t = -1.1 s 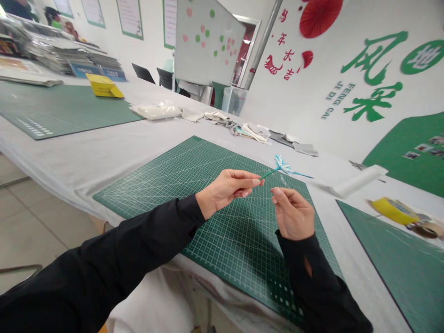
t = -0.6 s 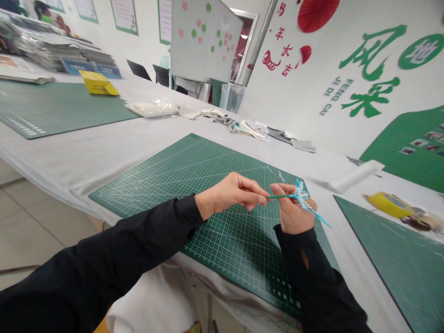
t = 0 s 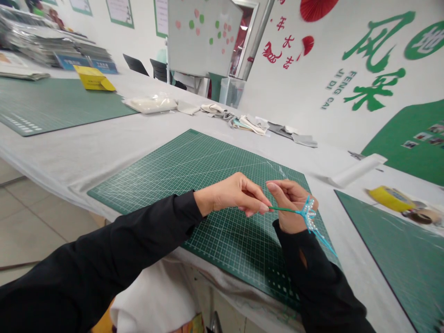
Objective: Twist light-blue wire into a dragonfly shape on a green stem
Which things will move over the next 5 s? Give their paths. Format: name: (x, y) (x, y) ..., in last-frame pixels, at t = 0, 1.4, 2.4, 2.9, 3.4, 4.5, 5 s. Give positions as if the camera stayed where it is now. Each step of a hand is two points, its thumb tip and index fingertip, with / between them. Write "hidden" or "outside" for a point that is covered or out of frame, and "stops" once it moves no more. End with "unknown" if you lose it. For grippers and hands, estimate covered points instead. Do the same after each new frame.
light-blue beaded wire dragonfly on green stem: (303, 213) (302, 216) (296, 177) (285, 156) (279, 154) (273, 155) (263, 182)
left hand: (270, 213)/(271, 212) (268, 212)/(269, 212) (269, 184)/(266, 184) (261, 172)/(261, 175) (260, 171)/(258, 172) (253, 170)/(256, 166) (243, 177)/(251, 182)
right hand: (269, 183)/(268, 184) (273, 183)/(272, 185) (278, 180)/(278, 182) (275, 181)/(279, 183) (273, 182)/(276, 184) (264, 192)/(264, 194) (276, 194)/(271, 190)

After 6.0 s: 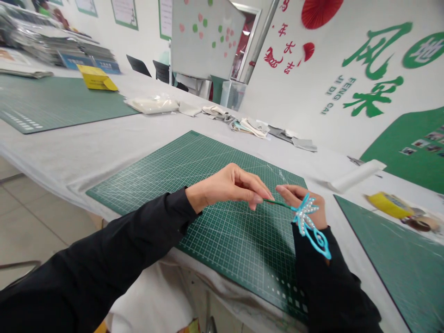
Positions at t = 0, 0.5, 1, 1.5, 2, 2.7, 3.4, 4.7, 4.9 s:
light-blue beaded wire dragonfly on green stem: (298, 211) (291, 185) (286, 176) (293, 184) (292, 182) (305, 220) (304, 224) (306, 215) (305, 212)
left hand: (265, 201)/(271, 203) (263, 193)/(264, 190) (261, 187)/(263, 184) (266, 194)/(267, 190) (265, 195)/(268, 191) (272, 217)/(273, 215) (269, 221)/(271, 222) (267, 213)/(270, 211) (267, 209)/(270, 209)
right hand: (277, 187)/(278, 190) (299, 192)/(293, 195) (267, 196)/(258, 196) (281, 183)/(275, 184) (270, 195)/(269, 194) (270, 196)/(268, 195) (271, 198)/(270, 197) (274, 196)/(275, 198) (276, 196)/(277, 197)

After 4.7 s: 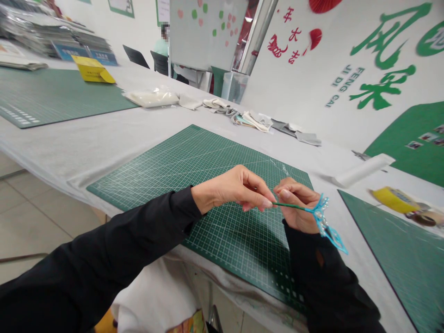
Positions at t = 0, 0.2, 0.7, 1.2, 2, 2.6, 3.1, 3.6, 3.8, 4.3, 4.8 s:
light-blue beaded wire dragonfly on green stem: (314, 211) (313, 208) (308, 179) (299, 165) (291, 162) (291, 162) (297, 165) stops
left hand: (273, 209)/(276, 207) (273, 205)/(276, 205) (274, 191)/(273, 189) (270, 183)/(271, 180) (267, 177)/(267, 181) (264, 179)/(266, 180) (270, 181)/(269, 181) (273, 183)/(271, 181) (275, 187)/(272, 183) (276, 189)/(274, 184) (274, 186)/(274, 182)
right hand: (280, 192)/(281, 193) (281, 192)/(282, 193) (282, 189)/(283, 190) (281, 188)/(281, 189) (278, 188)/(277, 188) (280, 192)/(279, 189) (280, 189)/(280, 187) (279, 192)/(279, 184) (279, 194)/(281, 185) stops

